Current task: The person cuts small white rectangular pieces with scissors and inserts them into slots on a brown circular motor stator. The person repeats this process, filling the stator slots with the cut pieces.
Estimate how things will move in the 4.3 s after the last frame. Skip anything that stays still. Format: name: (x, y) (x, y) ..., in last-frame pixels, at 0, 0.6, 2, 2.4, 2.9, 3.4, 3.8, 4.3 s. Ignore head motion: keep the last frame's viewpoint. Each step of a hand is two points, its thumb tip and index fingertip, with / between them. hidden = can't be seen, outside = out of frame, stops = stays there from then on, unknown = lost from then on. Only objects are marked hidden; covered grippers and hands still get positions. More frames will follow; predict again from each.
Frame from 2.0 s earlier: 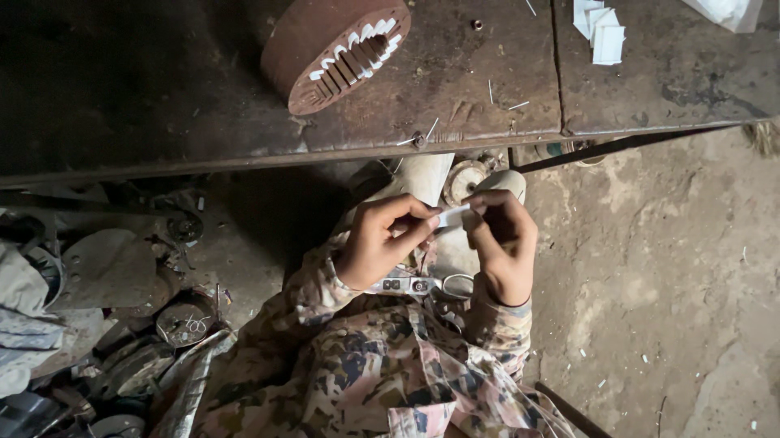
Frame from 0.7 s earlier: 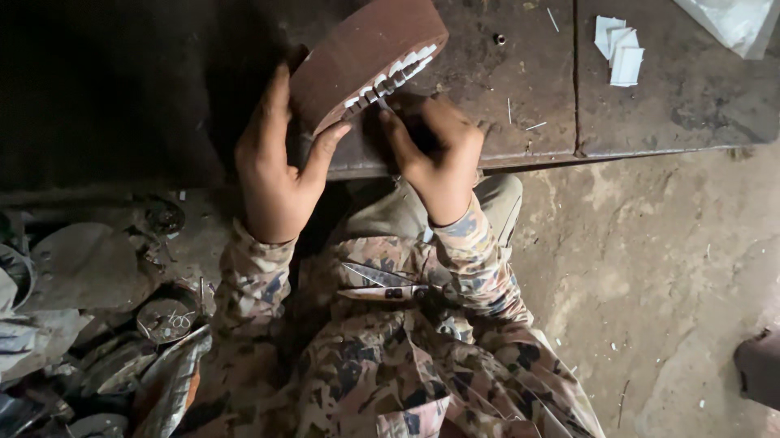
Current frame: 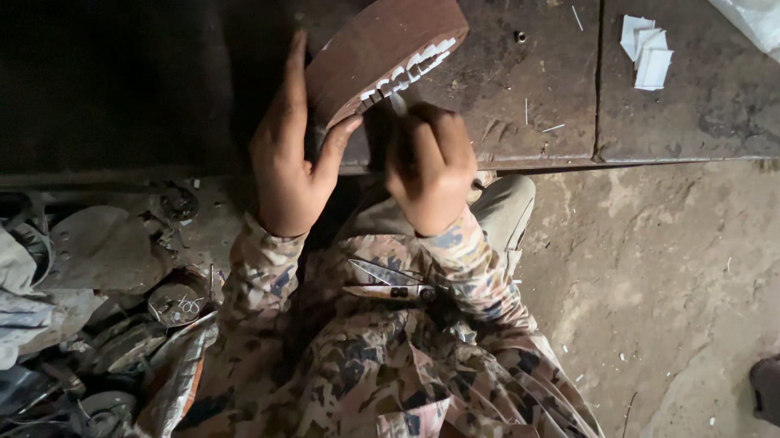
brown circular motor stator: (384, 61) (389, 48) (378, 64) (419, 106) stops
large metal scissors: (408, 292) (408, 292) (408, 292) (408, 292) (408, 292) (443, 299) (441, 249) (394, 233)
small white insulation piece: hidden hidden hidden hidden hidden hidden (514, 169) (417, 202)
left hand: (354, 116)/(293, 53) (357, 118)/(300, 43) (346, 121)/(288, 52) (443, 214)/(430, 184) (611, 62)/(611, 46) unknown
right hand: (400, 134)/(408, 115) (413, 101)/(449, 112) (443, 206)/(457, 191) (453, 326)/(451, 298) (458, 346)/(463, 309) (459, 338)/(465, 315) (426, 306)/(427, 273) (390, 273)/(392, 242)

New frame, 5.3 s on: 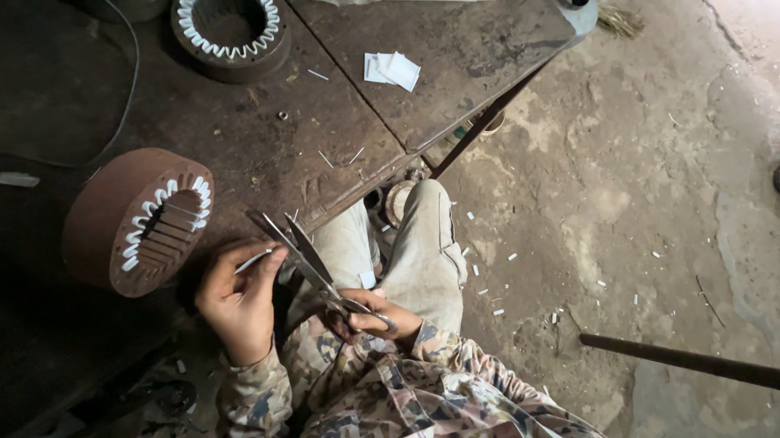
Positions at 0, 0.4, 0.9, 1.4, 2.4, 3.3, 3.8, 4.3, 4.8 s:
large metal scissors: (327, 286) (311, 302) (303, 338) (305, 311) (363, 274) (354, 293) (353, 284) stops
small white insulation piece: (253, 260) (246, 251) (284, 266) (316, 279) (318, 225) (304, 232) (306, 244) (292, 252) (291, 252)
left hand: (281, 250)/(266, 245) (268, 249)/(252, 238) unknown
right hand: (353, 321)/(328, 315) (345, 338)/(326, 312) (346, 382)/(328, 353) (355, 373)/(357, 351) (346, 343)/(341, 306) (342, 347)/(346, 324) (330, 344)/(338, 324) (329, 338)/(341, 326) (344, 334)/(348, 323)

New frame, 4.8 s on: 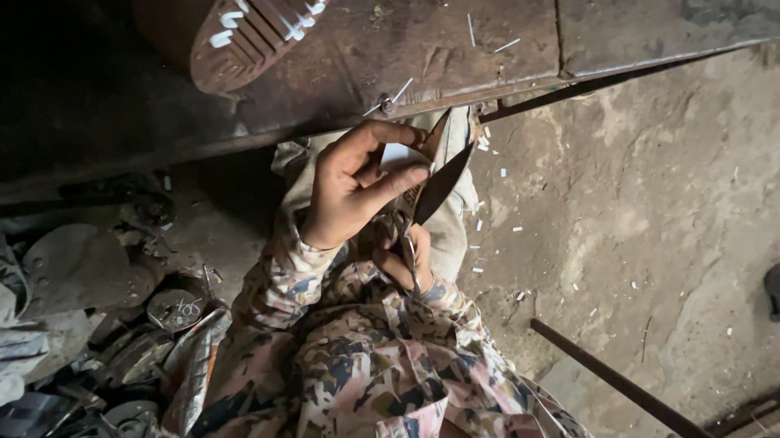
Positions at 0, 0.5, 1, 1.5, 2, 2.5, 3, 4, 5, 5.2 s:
brown circular motor stator: (244, 39) (244, 39) (244, 39) (244, 39) (244, 39) (244, 39) (244, 39) outside (341, 42) (334, 36)
large metal scissors: (408, 214) (401, 235) (392, 248) (383, 261) stops
small white insulation piece: (402, 158) (314, 147) (450, 222) (474, 219) (465, 216) (454, 211) (433, 159) (372, 3) (368, 13) (365, 19)
left hand: (418, 175)/(415, 139) (346, 153)/(326, 129) (439, 220)/(442, 202) (443, 213)/(448, 204) (423, 213)/(425, 204) (413, 213)/(410, 208) (318, 194)/(314, 194) outside outside outside
right hand: (378, 254)/(387, 246) (400, 263)/(415, 230) (446, 281)/(458, 247) (509, 236)/(519, 228) (506, 244)/(511, 224) (496, 230)/(501, 219) (387, 253)/(378, 223) (378, 17)/(394, 1) (378, 29)/(397, 10) (375, 32)/(407, 12)

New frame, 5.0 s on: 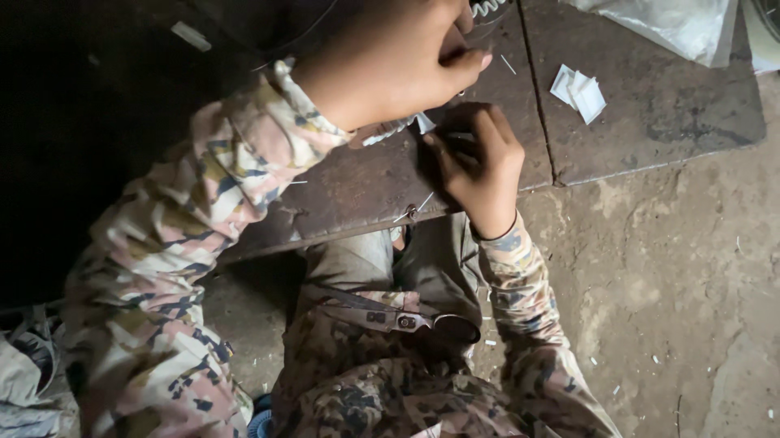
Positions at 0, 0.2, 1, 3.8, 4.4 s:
brown circular motor stator: (384, 129) (379, 125) (445, 106) hidden (415, 108)
left hand: (479, 61)/(458, 31) (470, 68)/(453, 36) (499, 37)/(461, 30) unknown
right hand: (431, 135)/(448, 123) (426, 135)/(454, 123) (425, 130)/(453, 127) (486, 225)/(493, 192) (439, 169)/(433, 120)

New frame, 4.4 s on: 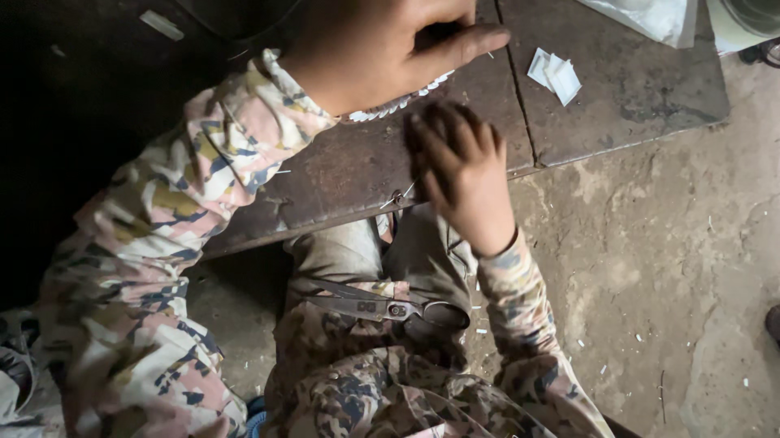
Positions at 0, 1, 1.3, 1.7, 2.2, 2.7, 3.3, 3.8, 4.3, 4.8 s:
brown circular motor stator: (396, 103) (370, 119) (371, 121) (373, 120) (370, 122) (373, 116) (399, 68) stops
large metal scissors: (390, 310) (390, 310) (390, 310) (390, 310) (390, 310) (390, 310) (390, 310) (380, 313) (438, 278) (431, 304)
small white insulation piece: hidden hidden hidden hidden hidden hidden hidden hidden (590, 75) (348, 220)
small metal ring: hidden (379, 148) (374, 137) (361, 130) (361, 129) hidden hidden hidden hidden hidden
left hand: (478, 52)/(449, 34) (474, 51)/(454, 42) (478, 54)/(462, 40) (474, 59)/(464, 42) (471, 61)/(467, 42) (477, 64)/(474, 39) (511, 176)/(529, 154) unknown
right hand: (422, 162)/(414, 113) (370, 199)/(373, 159) (370, 192)/(371, 154) (358, 193)/(359, 148) (357, 191)/(356, 145) (367, 214)/(367, 171) (438, 344)/(438, 320) (417, 353)/(404, 315) (435, 319)/(428, 285) (440, 347)/(427, 319)

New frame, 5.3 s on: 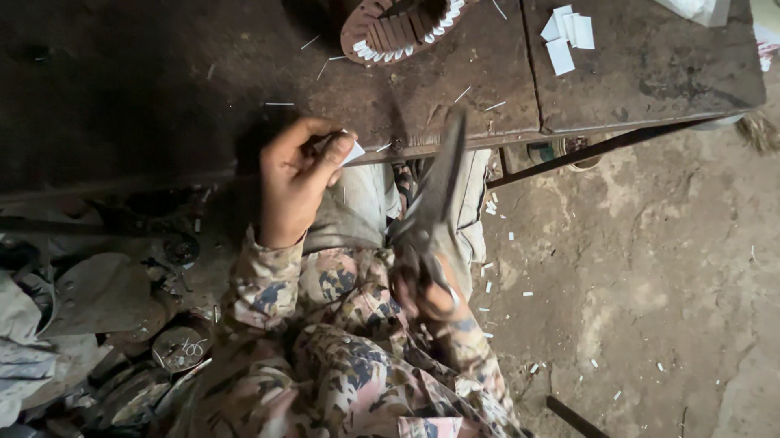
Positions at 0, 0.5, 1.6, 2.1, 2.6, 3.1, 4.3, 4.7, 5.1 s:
large metal scissors: (427, 231) (373, 229) (375, 227) (373, 226) (374, 230) (373, 233) (370, 222) stops
small white insulation piece: (347, 148) (336, 115) (362, 121) (366, 132) (368, 138) (365, 139) (342, 112) (348, 110) (350, 113)
left hand: (348, 143)/(349, 134) (352, 124)/(350, 118) (357, 119)/(366, 114) (367, 125)/(388, 113) (361, 127)/(392, 121) (357, 128)/(391, 118) (367, 122)/(363, 117) (366, 119)/(367, 118) (368, 121)/(374, 114)
right hand: (431, 291)/(404, 279) (367, 270)/(357, 239) (360, 277)/(358, 248) (352, 273)/(368, 261) (354, 272)/(349, 256) (365, 279)/(374, 267) (346, 273)/(362, 258) stops

